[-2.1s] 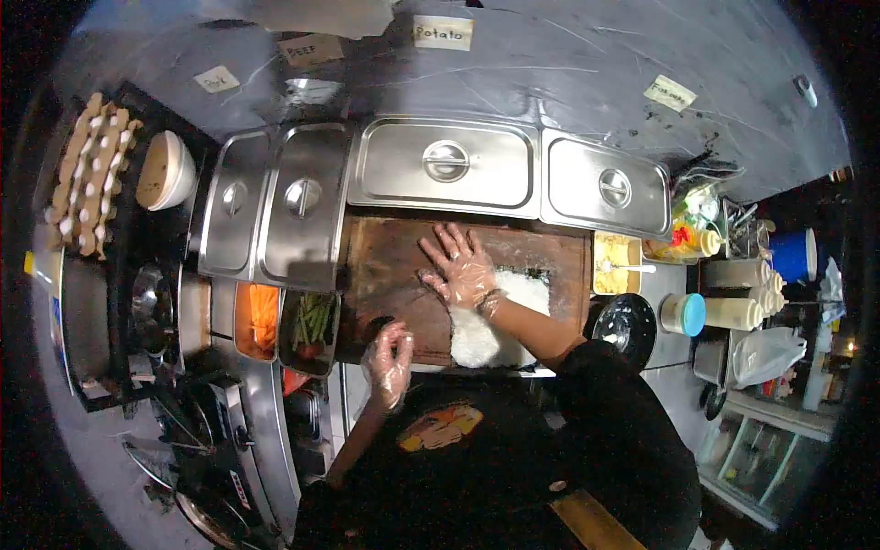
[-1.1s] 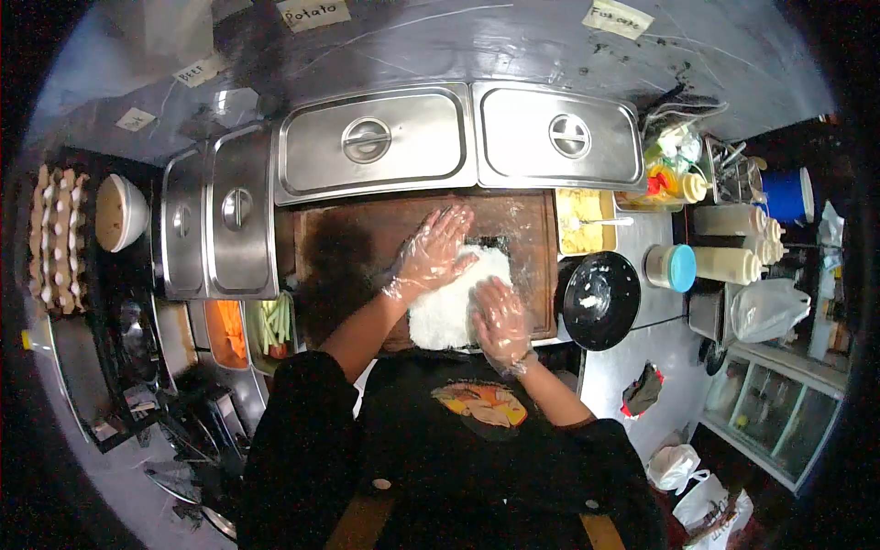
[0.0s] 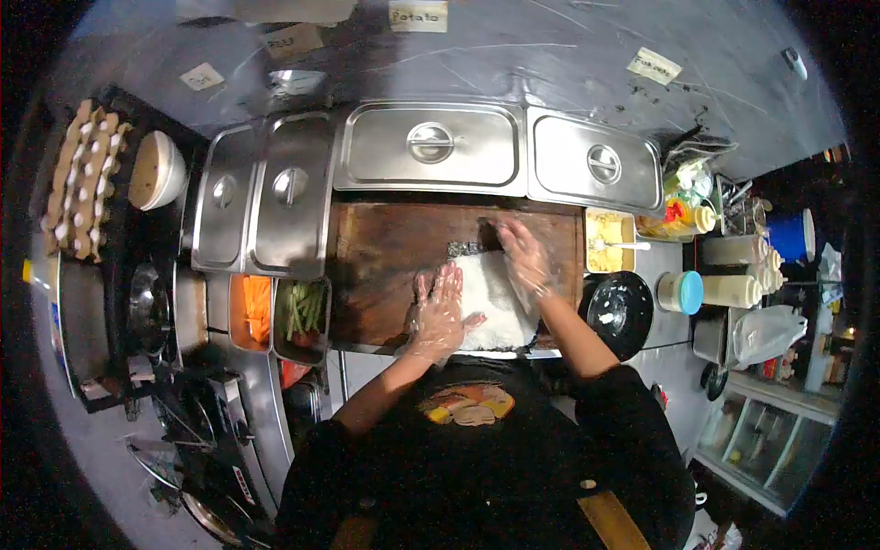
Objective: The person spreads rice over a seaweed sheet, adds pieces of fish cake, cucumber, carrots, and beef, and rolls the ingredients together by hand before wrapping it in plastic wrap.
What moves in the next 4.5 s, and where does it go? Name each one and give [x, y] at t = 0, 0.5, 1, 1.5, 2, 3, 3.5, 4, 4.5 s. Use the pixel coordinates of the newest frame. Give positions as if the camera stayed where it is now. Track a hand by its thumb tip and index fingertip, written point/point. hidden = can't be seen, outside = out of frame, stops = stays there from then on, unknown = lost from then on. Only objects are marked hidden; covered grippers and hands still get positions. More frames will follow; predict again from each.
left hand: [484, 312]/[457, 266] [517, 246]/[505, 202] [439, 251]/[444, 244] [418, 273]/[431, 251] [441, 253]/[452, 248] [444, 273]/[451, 263] [438, 286]/[447, 272] [478, 286]/[459, 252] [481, 274]/[464, 241]
right hand: [502, 227]/[496, 217] [535, 329]/[541, 310] [481, 277]/[505, 239] [465, 243]/[467, 222] [444, 297]/[440, 269] [469, 328]/[468, 323] [452, 314]/[453, 305] [473, 311]/[472, 303] [511, 318]/[516, 312]

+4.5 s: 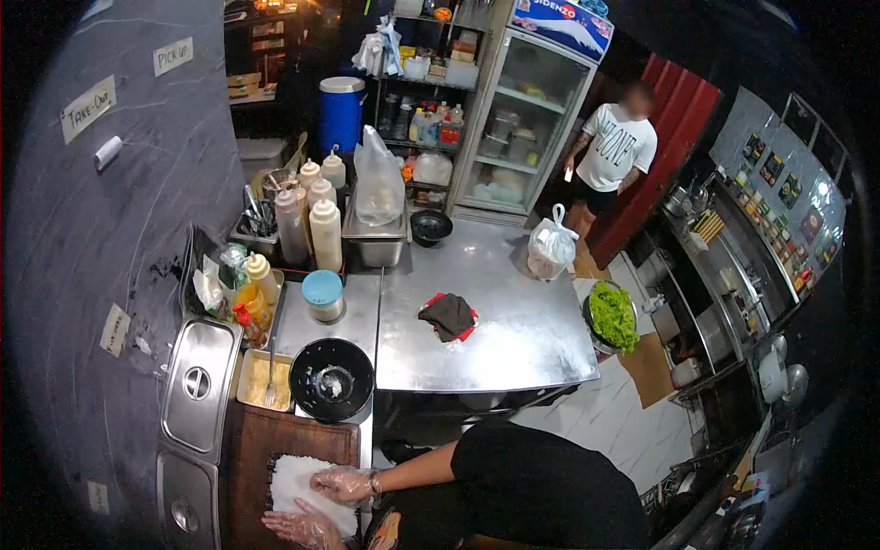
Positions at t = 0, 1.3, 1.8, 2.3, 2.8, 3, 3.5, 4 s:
left hand: [294, 498]/[265, 508] [278, 484]/[247, 484] [247, 503]/[229, 496] [312, 484]/[271, 492] [310, 441]/[268, 441] [289, 427]/[251, 427] [335, 464]/[291, 449] [339, 431]/[302, 414]
right hand: [323, 488]/[318, 482] [327, 474]/[320, 468] [320, 456]/[335, 460] [323, 449]/[318, 447] [320, 440]/[314, 437] [314, 442]/[313, 439] [354, 432]/[355, 433] [336, 426]/[333, 424]

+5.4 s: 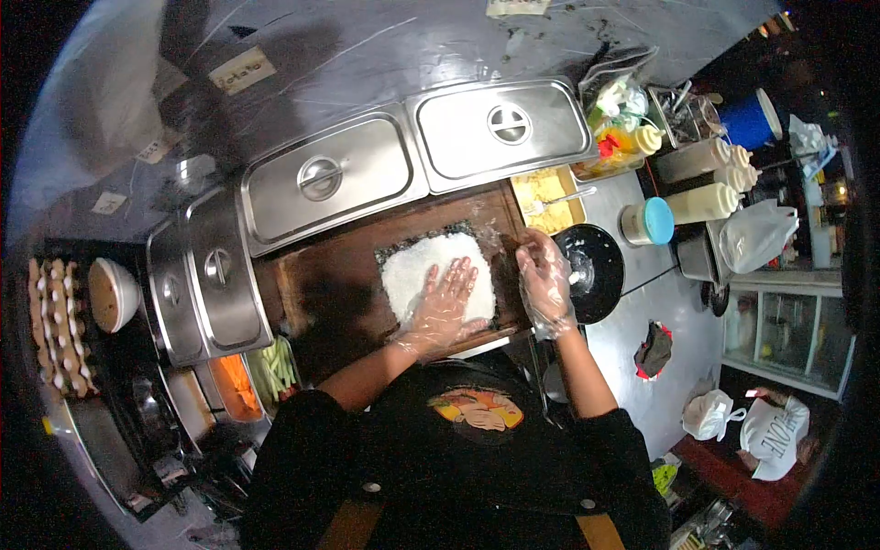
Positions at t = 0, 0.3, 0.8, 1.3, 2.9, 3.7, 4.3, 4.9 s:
left hand: [486, 319]/[472, 265] [523, 320]/[512, 265] [451, 279]/[454, 265] [332, 360]/[338, 348] [502, 248]/[498, 202] [471, 272]/[456, 227] [489, 286]/[488, 236] [367, 303]/[364, 284]
right hand: [520, 249]/[527, 230] [554, 282]/[561, 269] [510, 294]/[516, 303] [390, 329]/[396, 278] [519, 335]/[516, 326] [541, 343]/[540, 336] [542, 334]/[534, 335] [444, 304]/[464, 259]

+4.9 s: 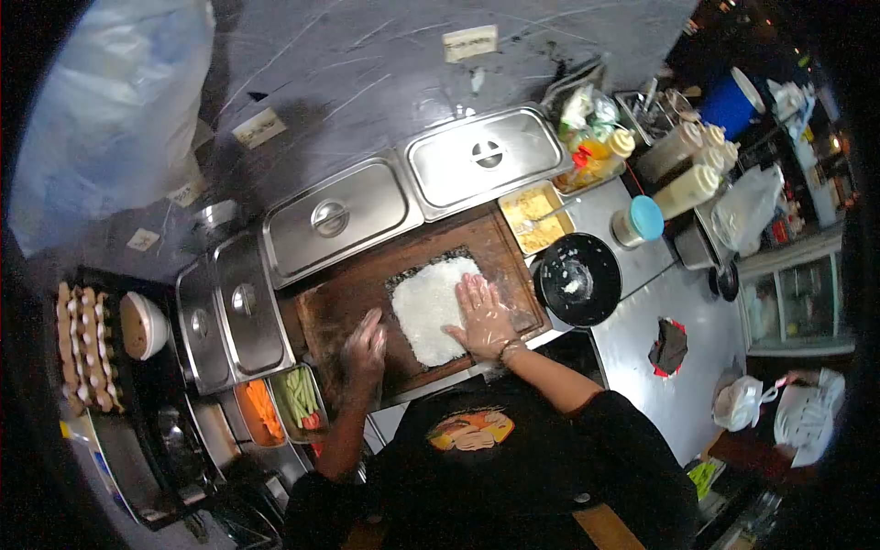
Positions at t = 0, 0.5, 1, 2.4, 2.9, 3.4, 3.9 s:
left hand: [380, 327]/[377, 311] [398, 370]/[384, 352] [473, 316]/[444, 283] [363, 385]/[363, 380] [438, 355]/[416, 323] [488, 285]/[460, 247] [452, 311]/[432, 278]
right hand: [450, 322]/[464, 279] [381, 324]/[386, 280] [527, 289]/[525, 275] [417, 319]/[431, 274] [436, 293]/[424, 285] [543, 342]/[540, 329] [542, 353]/[537, 346]

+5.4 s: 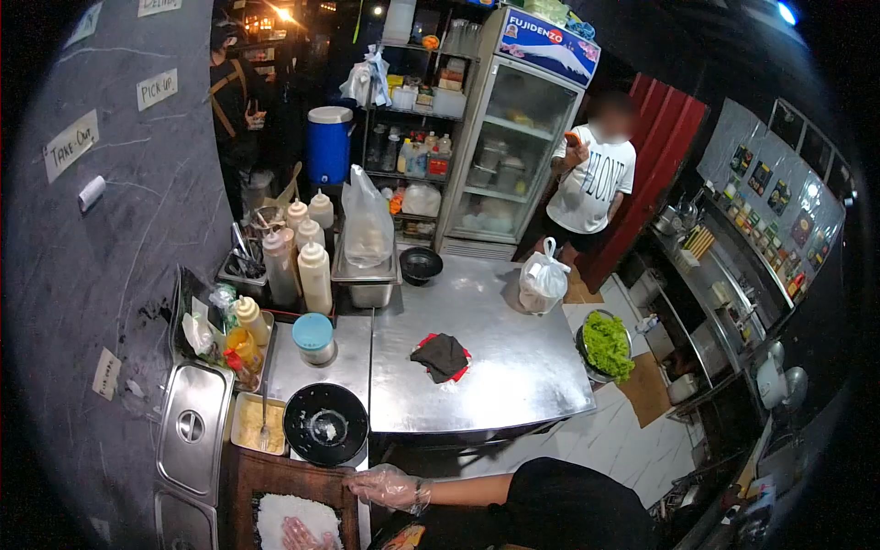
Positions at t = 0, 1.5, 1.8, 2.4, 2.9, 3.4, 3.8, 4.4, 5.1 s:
right hand: [356, 486]/[348, 479] [356, 492]/[346, 482] [355, 490]/[346, 482] [355, 492]/[346, 483] [357, 494]/[347, 486] [362, 496]/[352, 488] [376, 457]/[353, 415] [355, 501]/[329, 467] [357, 501]/[335, 470]

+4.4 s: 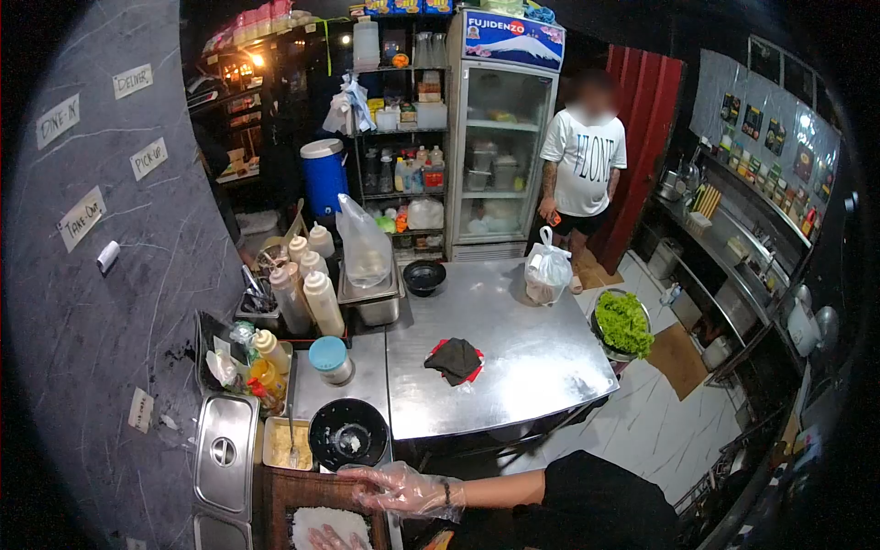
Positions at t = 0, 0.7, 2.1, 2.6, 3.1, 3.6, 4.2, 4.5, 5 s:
stainless steel pan lid: [225, 454] [225, 454] [225, 454] [225, 454] [225, 454] [224, 451] outside stops
left hand: [354, 533]/[322, 524] [358, 537]/[320, 533] [346, 539]/[325, 531] [330, 543]/[314, 538] outside outside outside outside outside
right hand: [365, 498]/[341, 469] [368, 500]/[348, 472] [378, 522]/[355, 503] [370, 519]/[348, 503] [273, 465]/[254, 464] [221, 448]/[220, 444] outside [212, 543]/[206, 541] [241, 449]/[238, 460]

